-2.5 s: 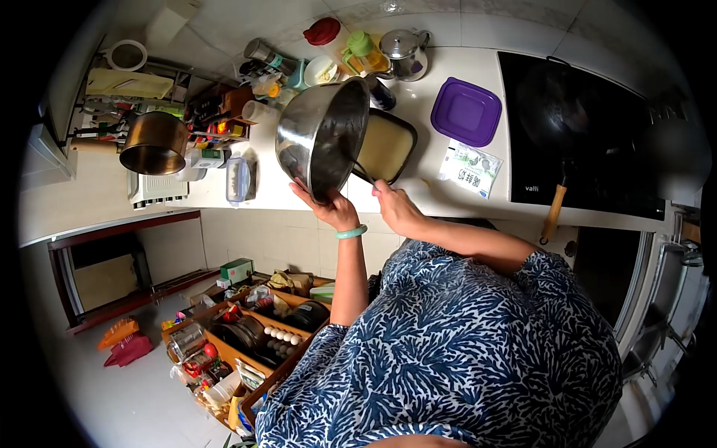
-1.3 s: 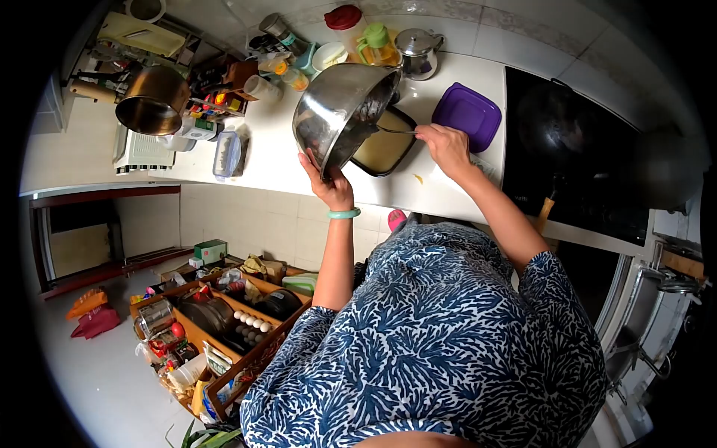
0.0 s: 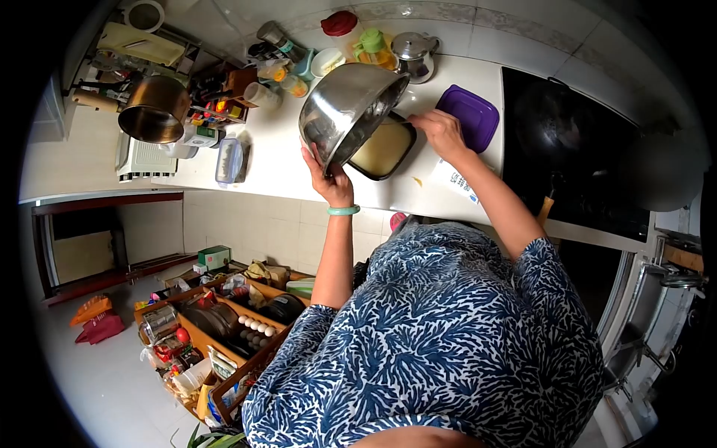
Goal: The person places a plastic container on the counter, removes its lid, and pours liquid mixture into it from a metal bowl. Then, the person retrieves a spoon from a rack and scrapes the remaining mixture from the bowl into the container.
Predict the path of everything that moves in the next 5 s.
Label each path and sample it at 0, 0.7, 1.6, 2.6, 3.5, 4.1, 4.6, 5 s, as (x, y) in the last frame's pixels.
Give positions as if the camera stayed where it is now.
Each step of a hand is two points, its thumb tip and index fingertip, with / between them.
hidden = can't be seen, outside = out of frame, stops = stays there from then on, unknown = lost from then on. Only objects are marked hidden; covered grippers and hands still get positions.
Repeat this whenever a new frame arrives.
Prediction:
stainless steel mixing bowl: (348, 111) (332, 113) (306, 120) (319, 117) (341, 101) (335, 99) (336, 104) (343, 101)
metal spoon: (398, 121) (399, 135) (396, 120) (364, 102) (382, 82) (387, 64) (365, 105) (359, 108)
left hand: (328, 162)/(297, 150) (320, 159)/(284, 151) (304, 168)/(275, 155) (322, 164)/(309, 151) (318, 159)/(299, 134) (321, 159)/(288, 133) (318, 158)/(298, 137) (320, 152)/(301, 129)
right hand: (423, 124)/(413, 120) (435, 135)/(425, 132) (429, 126)/(429, 121) (412, 112)/(401, 100) (422, 82)/(403, 74) (430, 78)/(415, 64) (401, 97)/(380, 92) (401, 92)/(382, 88)

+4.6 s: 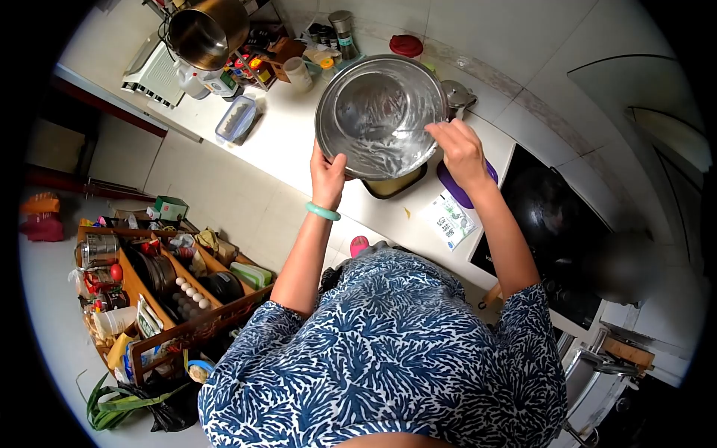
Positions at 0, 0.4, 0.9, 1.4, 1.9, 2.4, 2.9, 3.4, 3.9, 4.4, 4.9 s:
stainless steel mixing bowl: (382, 116) (389, 117) (396, 118) (396, 122) (396, 120) (393, 121) (383, 120) (381, 117) (384, 117) stops
metal spoon: (410, 130) (402, 129) (398, 124) (422, 129) (419, 134) (424, 126) (446, 113) (420, 137) stops
left hand: (343, 156)/(333, 128) (346, 151)/(338, 122) (351, 154)/(344, 118) (350, 156)/(341, 115) (348, 156)/(338, 114) (347, 154)/(334, 111) (340, 157)/(327, 113) (339, 156)/(326, 111) (342, 158)/(326, 115) stops
right hand: (443, 137)/(430, 125) (444, 134)/(432, 123) (437, 133)/(426, 120) (454, 132)/(444, 122) (462, 142)/(447, 129) (464, 140)/(455, 128) (476, 134)/(468, 117) (444, 163)/(443, 147) (441, 160)/(435, 140) (434, 156)/(437, 139) (436, 158)/(435, 146)

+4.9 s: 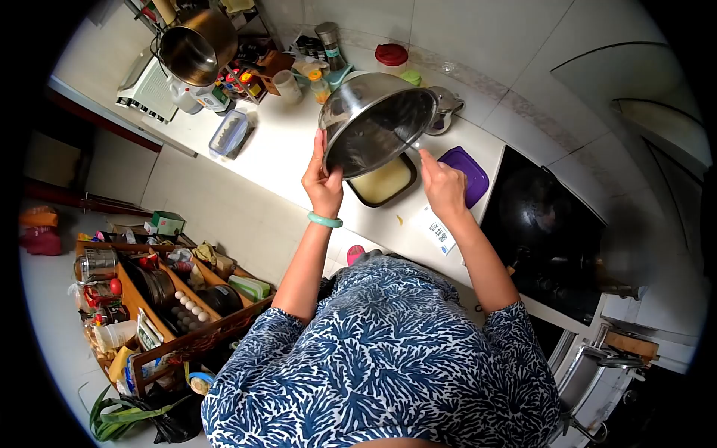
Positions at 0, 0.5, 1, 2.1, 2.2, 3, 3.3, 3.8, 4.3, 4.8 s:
stainless steel mixing bowl: (375, 123) (376, 125) (378, 126) (378, 134) (378, 135) (379, 137) (375, 137) stops
metal spoon: (408, 142) (402, 148) (389, 144) (404, 143) (411, 144) (423, 150) (422, 152) (416, 164) (405, 158) (372, 174)
left hand: (335, 165)/(318, 131) (334, 161)/(314, 130) (336, 161)/(316, 130) (336, 167)/(318, 138) (334, 166)/(312, 139) (338, 169)/(317, 142) (336, 168)/(314, 142) stops
right hand: (425, 165)/(424, 153) (419, 164)/(418, 153) (411, 156)/(412, 145) (426, 153)/(423, 144) (432, 156)/(429, 147) (439, 158)/(434, 153) (436, 159)/(432, 155) (425, 177)/(427, 173) (426, 168)/(425, 163) (393, 187)/(388, 191)

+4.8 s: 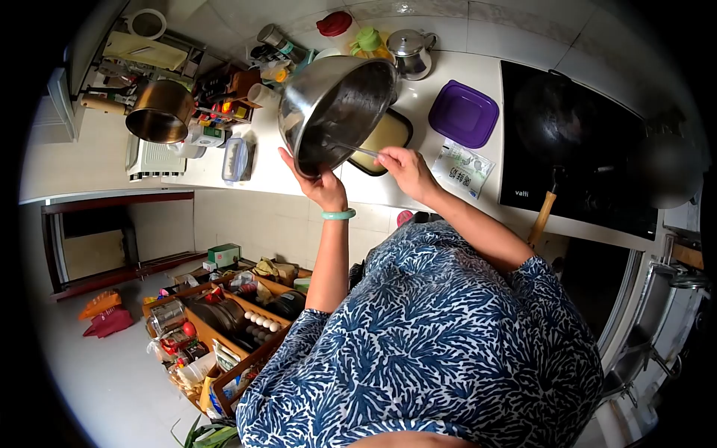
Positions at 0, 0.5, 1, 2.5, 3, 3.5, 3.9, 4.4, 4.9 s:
stainless steel mixing bowl: (336, 114) (339, 118) (336, 116) (337, 115) (333, 114) (337, 111) (344, 110) (350, 111) (352, 112)
metal spoon: (357, 149) (347, 162) (346, 164) (369, 151) (382, 122) (387, 107) (396, 111) (392, 110) (403, 114)
left hand: (323, 159)/(280, 150) (324, 168)/(277, 155) (322, 164)/(306, 161) (324, 162)/(285, 150) (311, 161)/(278, 149) (311, 157)/(285, 142) (315, 155)/(290, 140) (320, 155)/(295, 139) (321, 156)/(296, 138)
right hand: (382, 154)/(381, 159) (378, 173)/(376, 178) (380, 174)/(378, 183) (384, 180)/(390, 182) (404, 125)/(412, 133) (415, 103)/(408, 103) (418, 108)/(412, 110) (416, 111)/(413, 112) (424, 113)/(422, 114)

